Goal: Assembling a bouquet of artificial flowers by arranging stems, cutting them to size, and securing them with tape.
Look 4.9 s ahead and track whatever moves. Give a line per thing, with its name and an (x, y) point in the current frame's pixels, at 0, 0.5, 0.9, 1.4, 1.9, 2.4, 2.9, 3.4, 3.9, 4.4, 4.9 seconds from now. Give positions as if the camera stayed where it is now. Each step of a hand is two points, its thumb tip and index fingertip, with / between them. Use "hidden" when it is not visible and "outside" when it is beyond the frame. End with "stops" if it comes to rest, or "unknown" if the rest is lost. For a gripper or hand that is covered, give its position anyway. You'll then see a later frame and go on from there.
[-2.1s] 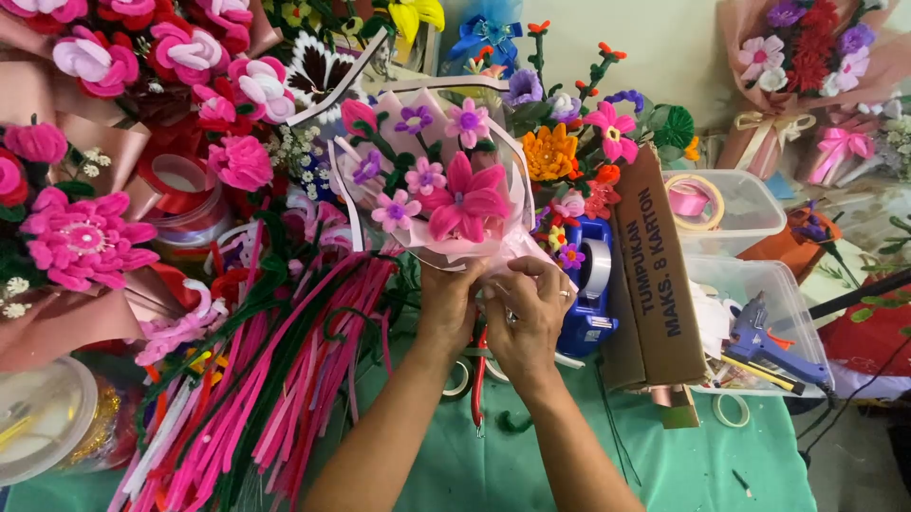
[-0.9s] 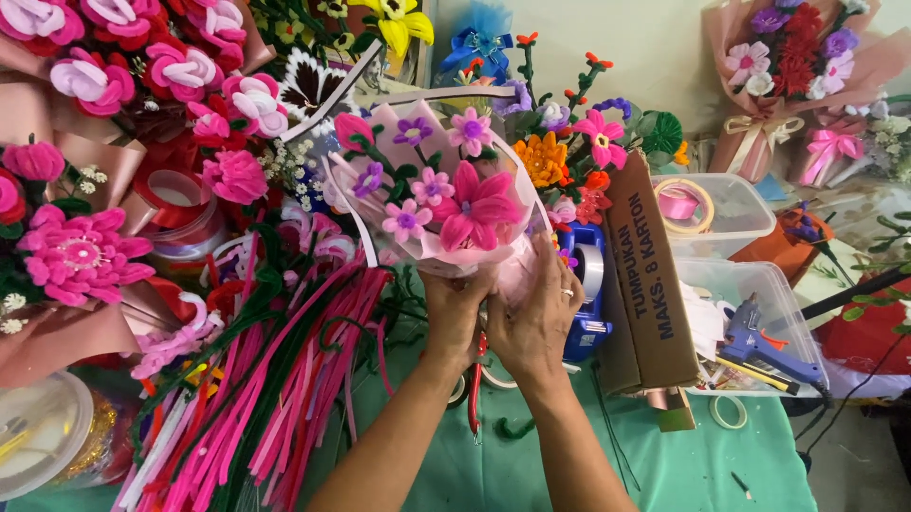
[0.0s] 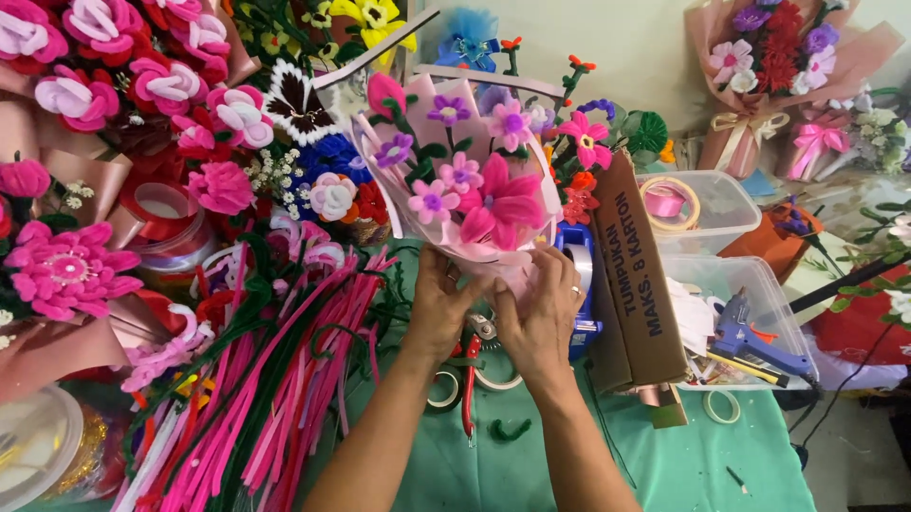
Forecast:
pink wrapped flower bouquet: (463, 192) (456, 188) (458, 190) (455, 192) (457, 193) (470, 200) (479, 208) (480, 210) (447, 216) (437, 231) (439, 226)
left hand: (496, 278)/(454, 230) (492, 276)/(454, 227) (497, 283)/(451, 222) (497, 282)/(448, 223) (490, 283)/(454, 234) (502, 293)/(470, 234) (493, 308)/(478, 247) (460, 266)/(469, 247) (396, 254)/(423, 220) (379, 243)/(384, 236) (406, 241)/(402, 241)
right hand: (498, 285)/(529, 258) (504, 274)/(510, 259) (514, 273)/(508, 264) (512, 275)/(514, 279) (518, 274)/(516, 273) (527, 279)/(535, 272) (521, 298)/(502, 290) (507, 285)/(514, 252) (491, 278)/(502, 239) (480, 290)/(487, 249) (483, 289)/(490, 257)

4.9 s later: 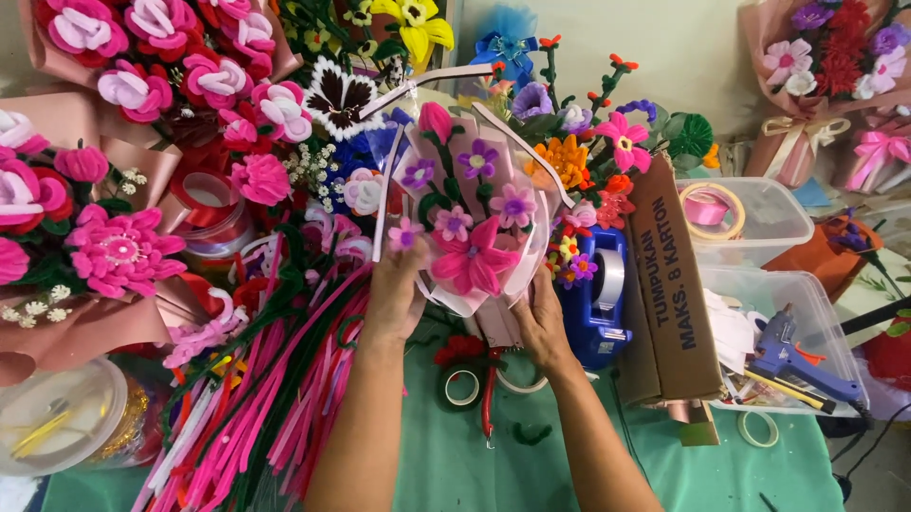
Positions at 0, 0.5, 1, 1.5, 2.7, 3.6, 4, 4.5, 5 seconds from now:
pink wrapped flower bouquet: (467, 225) (485, 226) (481, 225) (488, 226) (505, 208) (474, 211) (469, 207) (463, 206) (474, 207)
left hand: (434, 238)/(430, 239) (442, 256)/(436, 227) (424, 237)/(438, 223) (429, 247)/(433, 239) (428, 239)/(437, 208) (505, 305)/(482, 234) (502, 301)/(475, 226) (503, 301)/(471, 221) (506, 301)/(470, 216)
right hand: (509, 290)/(518, 258) (514, 292)/(526, 252) (513, 294)/(521, 260) (515, 296)/(531, 253) (530, 281)/(542, 240) (541, 237)/(526, 221) (530, 234)/(524, 215) (539, 235)/(533, 219) (541, 229)/(536, 214)

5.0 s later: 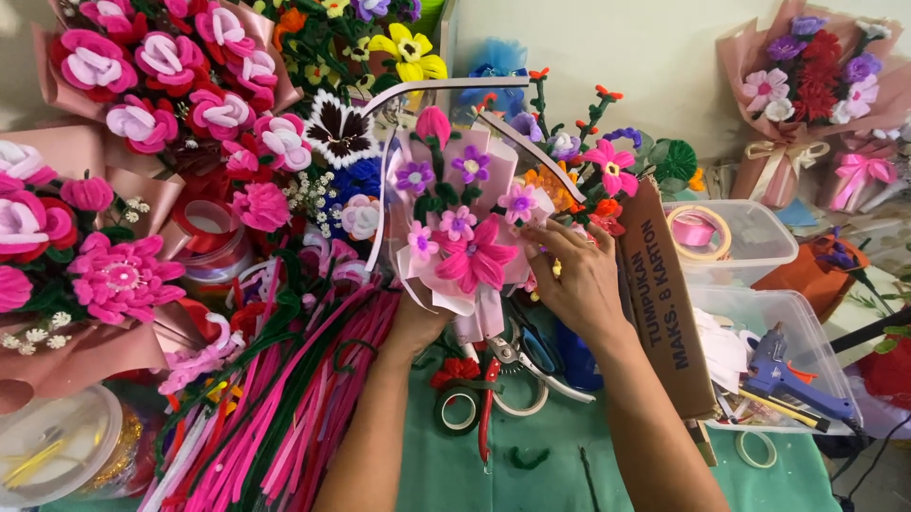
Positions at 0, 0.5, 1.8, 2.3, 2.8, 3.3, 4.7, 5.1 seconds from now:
pink wrapped flower bouquet: (464, 228) (465, 228) (469, 219) (490, 240) (489, 245) (484, 252) (497, 248) (498, 240)
left hand: (497, 318)/(461, 236) (501, 317)/(460, 230) (503, 315)/(445, 215) (503, 319)/(438, 216) (470, 331)/(444, 290) (481, 324)/(442, 278) (495, 328)/(447, 271) (489, 322)/(447, 268)
right hand: (529, 248)/(524, 234) (540, 251)/(524, 235) (574, 254)/(575, 227) (497, 320)/(497, 289) (500, 319)/(505, 290) (503, 322)/(508, 292) (530, 316)/(529, 285) (530, 313)/(526, 288)

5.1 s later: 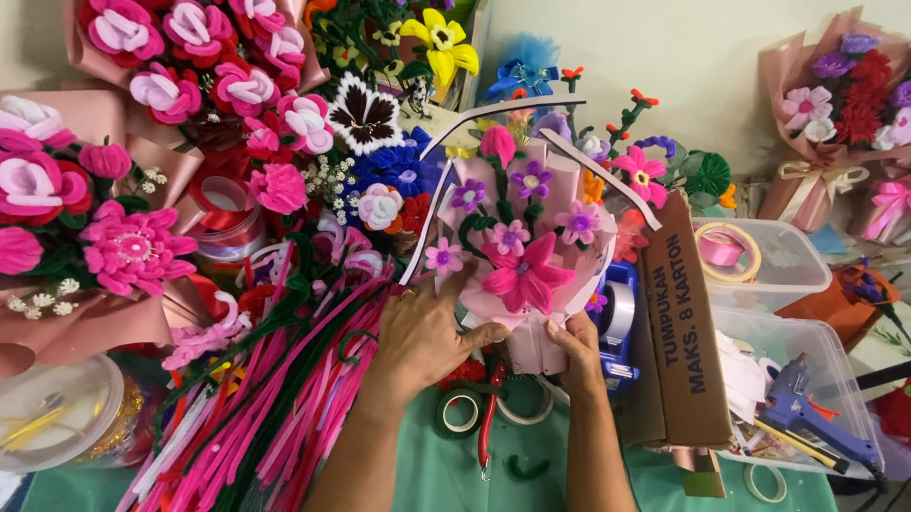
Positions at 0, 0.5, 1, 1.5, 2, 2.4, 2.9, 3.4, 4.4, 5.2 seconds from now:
pink wrapped flower bouquet: (524, 242) (507, 243) (474, 269) (478, 269) (484, 264) (493, 258) (502, 252) (505, 248) (496, 255) (526, 193)
left hand: (511, 327)/(470, 266) (483, 339)/(470, 274) (424, 271)/(410, 257) (416, 283)/(418, 269) (429, 285)/(432, 258) (427, 270)/(426, 245) (444, 274)/(441, 262) (434, 269)/(434, 248) (438, 276)/(402, 213) (433, 274)/(393, 218)
right hand: (548, 319)/(546, 292) (535, 319)/(536, 285) (523, 338)/(528, 298) (525, 336)/(530, 295) (525, 334)/(528, 294) (529, 329)/(530, 295) (534, 324)/(533, 294) (535, 325)/(533, 296) (529, 328)/(528, 300) (531, 281)/(531, 262)

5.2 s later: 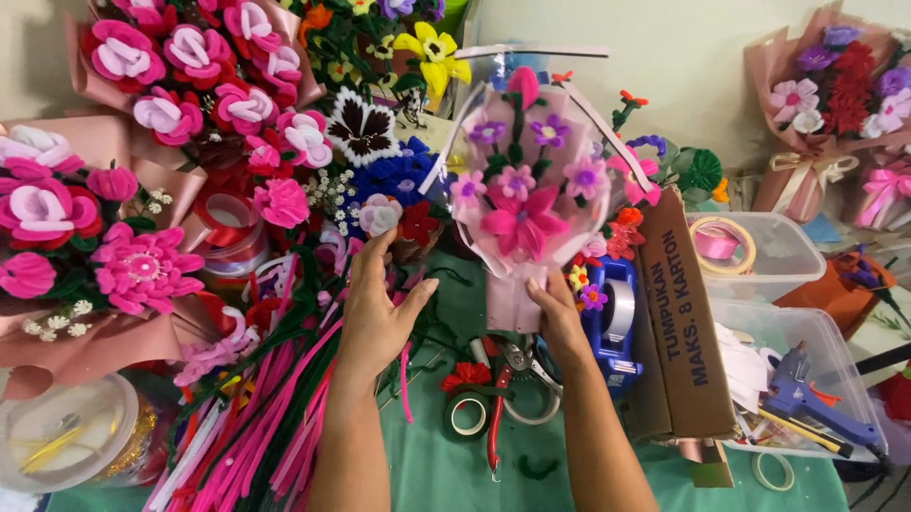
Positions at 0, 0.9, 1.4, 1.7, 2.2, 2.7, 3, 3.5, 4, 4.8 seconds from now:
pink wrapped flower bouquet: (522, 196) (496, 192) (495, 199) (484, 189) (487, 196) (491, 199) (485, 203) (489, 206) (475, 207) (484, 194)
left hand: (435, 279)/(394, 226) (435, 274)/(402, 226) (496, 255)/(443, 206) (495, 266)/(455, 231) (484, 279)/(454, 256) (484, 279)/(458, 255) (486, 280)/(456, 255) (486, 285)/(455, 257) (481, 277)/(447, 255) (471, 276)/(433, 244)
right hand: (531, 282)/(530, 264) (491, 270)/(509, 243) (531, 214)/(525, 194) (503, 178)/(481, 167) (512, 187)/(498, 172) (527, 190)/(515, 175) (511, 197)/(501, 170) (493, 194)/(498, 190) (522, 226)/(525, 204) (602, 420)/(591, 399)

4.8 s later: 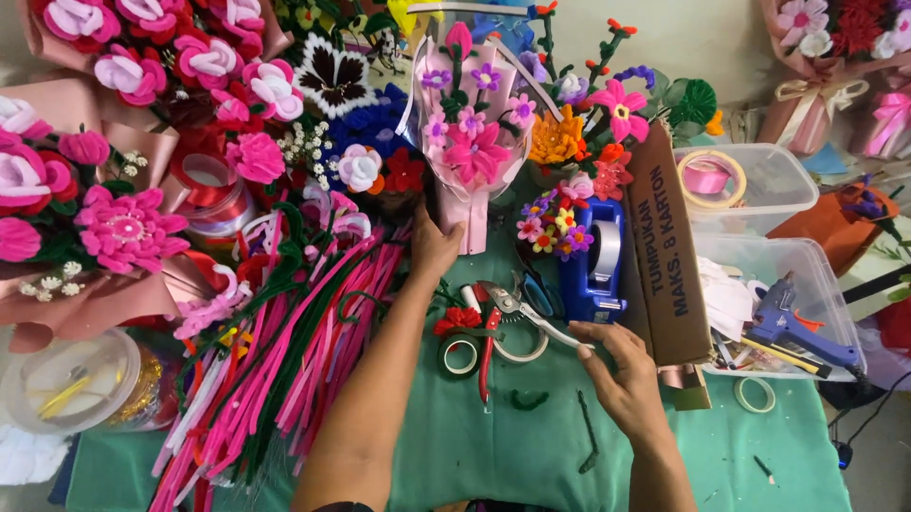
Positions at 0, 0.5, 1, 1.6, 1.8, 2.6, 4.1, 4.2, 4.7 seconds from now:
blue-handled scissors: (534, 287) (534, 287) (534, 287) (534, 287) (534, 287) (534, 287) (540, 286) (557, 290) (654, 430)
left hand: (460, 225)/(421, 195) (459, 297)/(433, 249) (452, 384)/(442, 348) (453, 384)/(443, 351) (454, 382)/(449, 381) (505, 416)/(499, 381) (498, 416)/(499, 375) (499, 416)/(499, 374) (504, 396)/(508, 356)
right hand: (581, 349)/(572, 331) (584, 377)/(578, 361) (545, 382)/(542, 361) (543, 315)/(544, 286) (546, 334)/(557, 332) (556, 334)/(559, 329) (548, 282)/(549, 290) (563, 292)/(575, 299) (688, 452)/(671, 455)

